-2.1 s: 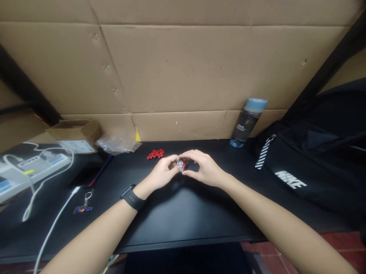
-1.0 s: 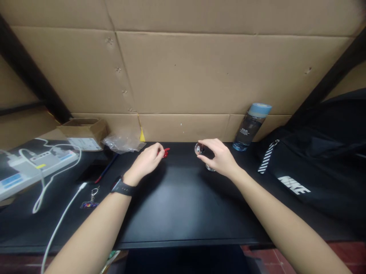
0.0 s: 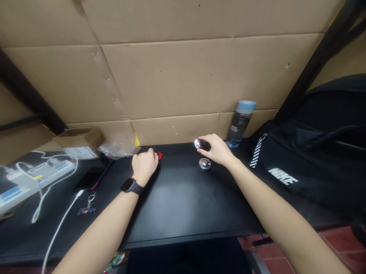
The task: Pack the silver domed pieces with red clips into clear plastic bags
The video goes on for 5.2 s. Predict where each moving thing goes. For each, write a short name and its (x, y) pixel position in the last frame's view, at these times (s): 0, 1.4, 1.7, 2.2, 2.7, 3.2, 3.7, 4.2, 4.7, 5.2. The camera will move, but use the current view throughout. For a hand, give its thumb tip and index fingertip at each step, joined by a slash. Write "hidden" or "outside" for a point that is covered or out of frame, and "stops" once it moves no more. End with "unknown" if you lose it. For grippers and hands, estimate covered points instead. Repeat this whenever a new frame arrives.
silver domed piece: (198, 143) (203, 162) stops
left hand: (156, 153)/(152, 157) (181, 178)/(184, 171) (179, 180)/(184, 170) stops
right hand: (199, 149)/(198, 140) (194, 169)/(191, 152) (190, 170)/(188, 154) (197, 169)/(194, 155) (190, 166)/(190, 153) (206, 172)/(195, 154) (205, 168)/(198, 158) stops

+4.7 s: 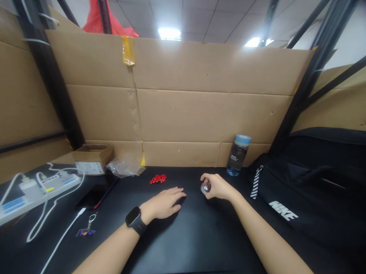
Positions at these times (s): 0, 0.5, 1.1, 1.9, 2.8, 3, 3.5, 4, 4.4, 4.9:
silver domed piece: (205, 186) (205, 186) (206, 186) (203, 188) (180, 189) (181, 189) (180, 176) (165, 167) (160, 168) (166, 191)
stack of silver domed pieces: (205, 189) (205, 189) (205, 189) (203, 190) (180, 190) (180, 190) (179, 178) (163, 168) (159, 170) (165, 193)
left hand: (179, 207)/(187, 196) (178, 207)/(186, 195) (179, 207)/(186, 195) (179, 208)/(187, 196) (184, 185)/(186, 186) (183, 187)/(185, 188) (167, 175)/(180, 176) (163, 170)/(172, 169) (159, 167)/(165, 167) (172, 181)/(171, 183)
right hand: (208, 196)/(202, 183) (208, 197)/(201, 183) (209, 196)/(203, 183) (207, 201)/(202, 189) (181, 200)/(177, 186) (182, 200)/(177, 191) (184, 184)/(175, 177) (169, 176)/(154, 164) (165, 179)/(150, 166) (168, 171)/(163, 166)

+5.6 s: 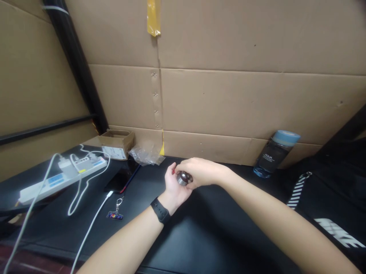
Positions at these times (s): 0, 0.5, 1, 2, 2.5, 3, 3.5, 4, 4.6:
silver domed piece: (184, 177) (181, 176) (200, 179) (236, 175) (238, 176) stops
stack of silver domed pieces: (183, 179) (180, 178) (198, 181) (236, 177) (239, 178) (244, 179) stops
left hand: (178, 163)/(184, 166) (174, 161)/(182, 165) (187, 165)/(196, 170) (205, 179)/(210, 188) (209, 196)/(210, 194) (204, 202)/(207, 188) stops
right hand: (190, 186)/(179, 177) (186, 184)/(177, 177) (204, 191)/(194, 180) (242, 182)/(233, 174) (231, 186)/(219, 173) (213, 196)/(208, 181) (214, 197)/(208, 181) (214, 198)/(208, 182) (211, 197)/(208, 182)

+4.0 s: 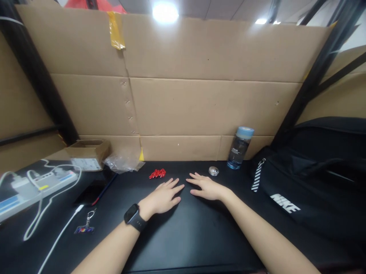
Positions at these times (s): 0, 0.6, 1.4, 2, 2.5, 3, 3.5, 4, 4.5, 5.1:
silver domed piece: (213, 170) (213, 170) (213, 170) (212, 171) (212, 171) (211, 172) (211, 173) (211, 167) (196, 179) (190, 186)
left hand: (180, 199)/(184, 185) (180, 199)/(184, 186) (180, 201)/(184, 188) (179, 201)/(183, 187) (179, 200)/(183, 187) (179, 200)/(183, 187) (179, 200)/(183, 187) (179, 200)/(183, 187) (161, 174)/(163, 171) (156, 169)/(156, 171)
right hand: (191, 193)/(186, 180) (187, 193)/(186, 180) (188, 196)/(186, 181) (213, 172)/(211, 165) (215, 174)/(211, 169) (214, 176)/(209, 171) (215, 177)/(208, 169) (213, 172)/(211, 158) (198, 187)/(193, 177) (192, 191)/(186, 181)

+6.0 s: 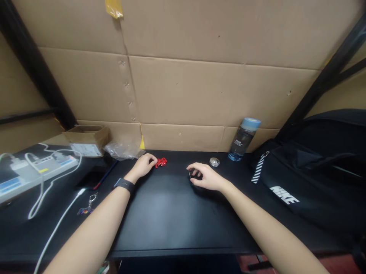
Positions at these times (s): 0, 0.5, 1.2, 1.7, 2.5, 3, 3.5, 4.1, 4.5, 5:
small red clip: (156, 164) (155, 164) (159, 177) (178, 182) (178, 175) (182, 173) stops
left hand: (157, 161)/(156, 163) (155, 165)/(154, 165) (156, 180)/(156, 180) (176, 180)/(180, 183) (180, 177)/(182, 176) (184, 174)/(185, 174) (185, 172)/(185, 173) (184, 171)/(185, 171) (184, 172)/(187, 171) (183, 171)/(184, 174)

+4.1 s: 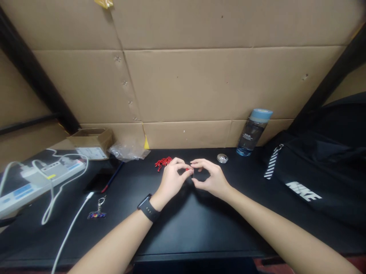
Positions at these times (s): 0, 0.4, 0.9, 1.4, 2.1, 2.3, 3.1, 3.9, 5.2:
left hand: (191, 169)/(192, 170) (191, 171)/(195, 170) (190, 170)/(191, 173) (190, 171)/(190, 172) (189, 170)/(192, 171) (188, 171)/(191, 171) (194, 169)/(190, 162) (196, 179)/(197, 166) (197, 190)/(202, 173)
right hand: (195, 178)/(191, 169) (195, 177)/(193, 165) (194, 178)/(193, 167) (195, 179)/(192, 168) (194, 178)/(191, 163) (193, 180)/(193, 160) (196, 176)/(192, 162) (198, 171)/(196, 172) (200, 169)/(200, 172)

